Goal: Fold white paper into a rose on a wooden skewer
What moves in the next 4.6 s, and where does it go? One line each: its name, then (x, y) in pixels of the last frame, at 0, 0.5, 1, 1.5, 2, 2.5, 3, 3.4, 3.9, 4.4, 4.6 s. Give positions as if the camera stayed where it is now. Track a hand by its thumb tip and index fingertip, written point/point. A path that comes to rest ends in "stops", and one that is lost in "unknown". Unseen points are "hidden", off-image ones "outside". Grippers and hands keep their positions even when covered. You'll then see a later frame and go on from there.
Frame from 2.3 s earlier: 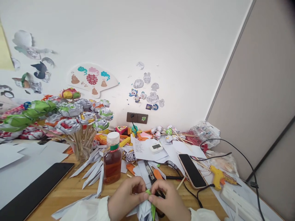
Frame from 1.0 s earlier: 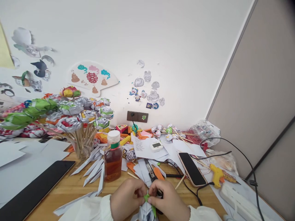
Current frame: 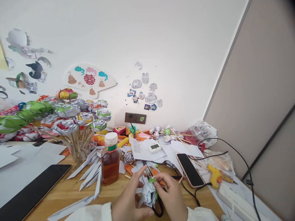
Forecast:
white and green paper rose: (148, 192) (148, 194) (148, 194) (146, 192) (145, 190) (145, 192) (145, 193) (144, 192) (144, 188) (147, 186) (146, 189)
left hand: (149, 210)/(146, 169) (147, 201)/(151, 181) (145, 195)/(152, 179) (144, 194)/(149, 180) (151, 197)/(149, 180) (153, 205)/(152, 183) (154, 206)/(153, 183) (153, 201)/(152, 181) (150, 195)/(151, 177) (141, 179)/(144, 172) (146, 184)/(146, 178)
right hand: (156, 182)/(154, 182) (151, 184)/(150, 182) (154, 185)/(150, 186) (156, 190)/(149, 183) (151, 194)/(148, 182) (151, 196)/(150, 186) (153, 189)/(150, 185) (153, 188)/(150, 185) (157, 181)/(152, 178) (155, 177)/(154, 176) (153, 181)/(152, 179)

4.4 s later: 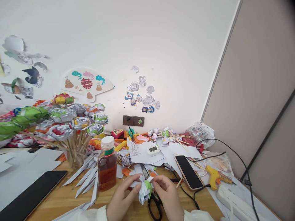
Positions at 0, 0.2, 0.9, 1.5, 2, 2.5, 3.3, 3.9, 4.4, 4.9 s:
white and green paper rose: (145, 191) (144, 194) (142, 191) (141, 185) (140, 185) (141, 204) (144, 201) (143, 215) (143, 218) (141, 209)
left hand: (139, 183)/(142, 176) (143, 189)/(144, 182) (139, 181)/(138, 177) (136, 182)/(135, 175) (135, 180)/(136, 178) (139, 189)/(142, 188) (144, 195)/(144, 197) (144, 203)/(140, 203) (138, 208)/(144, 208) (144, 195)/(146, 188)
right hand: (153, 181)/(152, 180) (151, 185)/(150, 183) (151, 185)/(151, 184) (152, 190)/(150, 183) (149, 195)/(147, 188) (148, 195)/(147, 193) (150, 193)/(150, 194) (147, 202)/(148, 202) (148, 206)/(145, 206) (149, 198)/(148, 201)

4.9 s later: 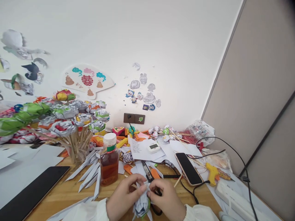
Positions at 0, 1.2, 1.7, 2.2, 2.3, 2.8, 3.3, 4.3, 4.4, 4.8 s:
white and green paper rose: (142, 203) (145, 196) (145, 197) (142, 194) (142, 191) (143, 195) (143, 197) (143, 193) (143, 194) (145, 194)
left hand: (146, 190)/(147, 183) (142, 209)/(147, 190) (143, 209)/(149, 190) (143, 199)/(145, 191) (145, 199)/(147, 189) (153, 207)/(150, 185) (149, 203)/(148, 191) (146, 197)/(148, 187) (146, 198)/(149, 187) (143, 186)/(144, 170)
right hand: (150, 192)/(149, 195) (153, 187)/(150, 192) (152, 189)/(151, 194) (150, 197)/(143, 189) (150, 195)/(144, 185) (150, 198)/(148, 185) (147, 199)/(148, 188) (155, 181)/(152, 180) (157, 178)/(152, 175) (151, 181)/(151, 183)

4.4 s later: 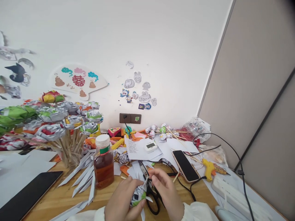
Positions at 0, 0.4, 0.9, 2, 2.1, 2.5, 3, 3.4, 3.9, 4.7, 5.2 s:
white and green paper rose: (139, 195) (141, 195) (140, 195) (140, 206) (141, 211) (142, 211) (141, 213) (142, 214) (144, 206) (137, 203) (135, 204)
left hand: (143, 198)/(145, 187) (138, 187)/(140, 170) (141, 191)/(143, 187) (141, 192)/(138, 194) (142, 197)/(139, 197) (142, 198)/(136, 203) (139, 198)/(140, 202) (138, 199)/(141, 205) (142, 193)/(144, 187) (141, 183)/(137, 190) (140, 184)/(134, 189)
right hand: (152, 177)/(148, 175) (148, 181)/(147, 183) (147, 190)/(143, 186) (143, 195)/(146, 193) (142, 199)/(147, 196) (145, 197)/(147, 200) (146, 197)/(145, 199) (146, 198)/(144, 200) (145, 191)/(144, 195) (143, 196)/(138, 198) (139, 205)/(133, 196)

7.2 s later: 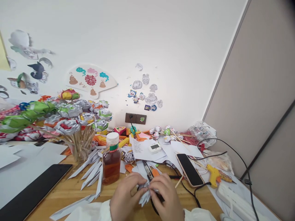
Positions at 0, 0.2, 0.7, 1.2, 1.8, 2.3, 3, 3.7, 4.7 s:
white and green paper rose: (144, 193) (144, 196) (143, 207) (146, 210) (147, 213) (146, 216) (147, 212) (144, 207) (144, 187)
left hand: (148, 187)/(148, 185) (147, 190)/(147, 188) (148, 191)/(146, 194) (147, 195)/(148, 196) (143, 200)/(145, 202) (143, 203)/(145, 206) (148, 193)/(145, 195) (147, 188)/(143, 191) (145, 183)/(146, 179)
right hand: (153, 189)/(149, 188) (151, 191)/(148, 191) (146, 197)/(147, 193) (148, 197)/(149, 194) (150, 201)/(149, 198) (151, 204)/(149, 207) (146, 196)/(143, 198) (154, 206)/(145, 202) (160, 184)/(153, 183)

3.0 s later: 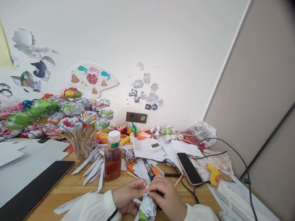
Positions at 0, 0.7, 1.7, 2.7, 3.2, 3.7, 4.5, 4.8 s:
white and green paper rose: (147, 207) (145, 203) (144, 184) (147, 207) (148, 212) (148, 208) stops
left hand: (148, 190)/(145, 192) (148, 185)/(144, 188) (146, 181)/(147, 176) (152, 197)/(146, 198) (150, 201)/(143, 198) (143, 197)/(145, 197) (149, 192)/(144, 193) (150, 185)/(145, 192)
right hand: (147, 193)/(144, 194) (154, 202)/(146, 199) (160, 182)/(153, 180) (149, 197)/(152, 194) (149, 200)/(151, 199) (150, 195)/(153, 196) (148, 196)/(148, 199) (150, 195)/(147, 199)

